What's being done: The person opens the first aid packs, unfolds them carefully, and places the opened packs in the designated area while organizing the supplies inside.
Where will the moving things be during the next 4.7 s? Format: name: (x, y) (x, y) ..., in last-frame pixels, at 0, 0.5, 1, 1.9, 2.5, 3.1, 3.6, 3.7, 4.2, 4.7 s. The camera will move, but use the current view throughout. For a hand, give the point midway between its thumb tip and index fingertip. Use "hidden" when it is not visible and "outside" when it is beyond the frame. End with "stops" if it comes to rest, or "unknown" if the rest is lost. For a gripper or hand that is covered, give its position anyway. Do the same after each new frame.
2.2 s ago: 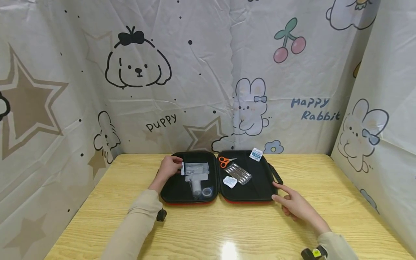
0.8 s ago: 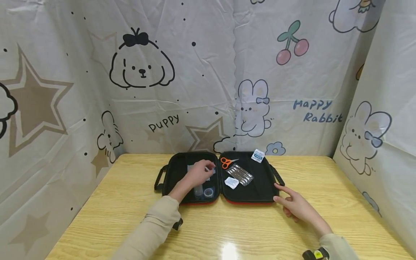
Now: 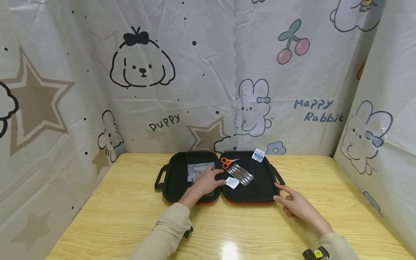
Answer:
wipe sachet with blue label: (258, 155) (258, 155) (258, 155) (258, 155) (258, 155) (260, 159) (265, 167) (266, 168) (267, 181) (265, 189)
right hand: (271, 188) (265, 178) (263, 160) (262, 151) (260, 151) (262, 153) (265, 159) (266, 161) (267, 172) (263, 181)

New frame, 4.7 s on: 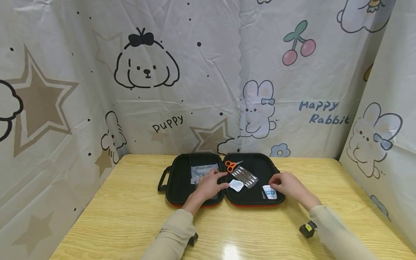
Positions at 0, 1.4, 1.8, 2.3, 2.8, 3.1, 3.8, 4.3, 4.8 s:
wipe sachet with blue label: (270, 192) (251, 198) stops
white wipe sachet: (236, 186) (236, 186) (236, 186) (236, 186) (236, 186) (236, 187) (237, 186) (245, 184) (257, 183)
right hand: (268, 184) (258, 180) (253, 176) (242, 175) (237, 176) (235, 179) (235, 182) (246, 177) (257, 176)

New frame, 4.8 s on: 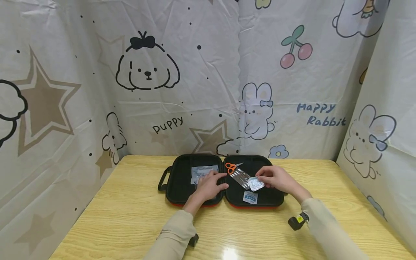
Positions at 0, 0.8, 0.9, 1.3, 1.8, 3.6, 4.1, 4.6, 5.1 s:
white wipe sachet: (256, 183) (270, 191) (270, 193) (269, 196) (258, 198) stops
right hand: (255, 177) (269, 184) (269, 186) (267, 190) (261, 189) (250, 173) (245, 174) (244, 179) (245, 181)

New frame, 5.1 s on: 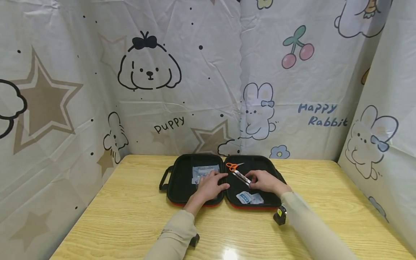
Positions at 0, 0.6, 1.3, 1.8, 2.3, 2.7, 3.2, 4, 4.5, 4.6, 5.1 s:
clear pack of iodine swabs: (243, 178) (247, 177) (259, 176) (267, 179) (274, 179) (276, 183) (273, 185) (258, 184) (247, 186) stops
right hand: (246, 181) (253, 179) (266, 178) (274, 177) (281, 176) (283, 179) (280, 184) (266, 185) (257, 185) (257, 184) (257, 177)

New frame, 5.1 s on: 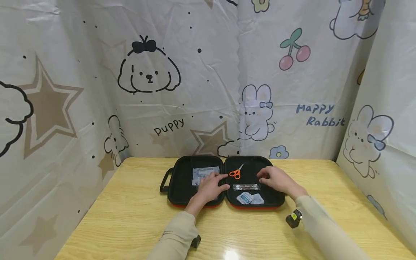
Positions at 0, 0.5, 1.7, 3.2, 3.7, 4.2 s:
orange-handled scissors: (237, 173) (237, 173) (236, 174) (264, 162) (267, 167) (265, 171)
right hand: (256, 177) (242, 172) (233, 174) (264, 157) (268, 163) (266, 168)

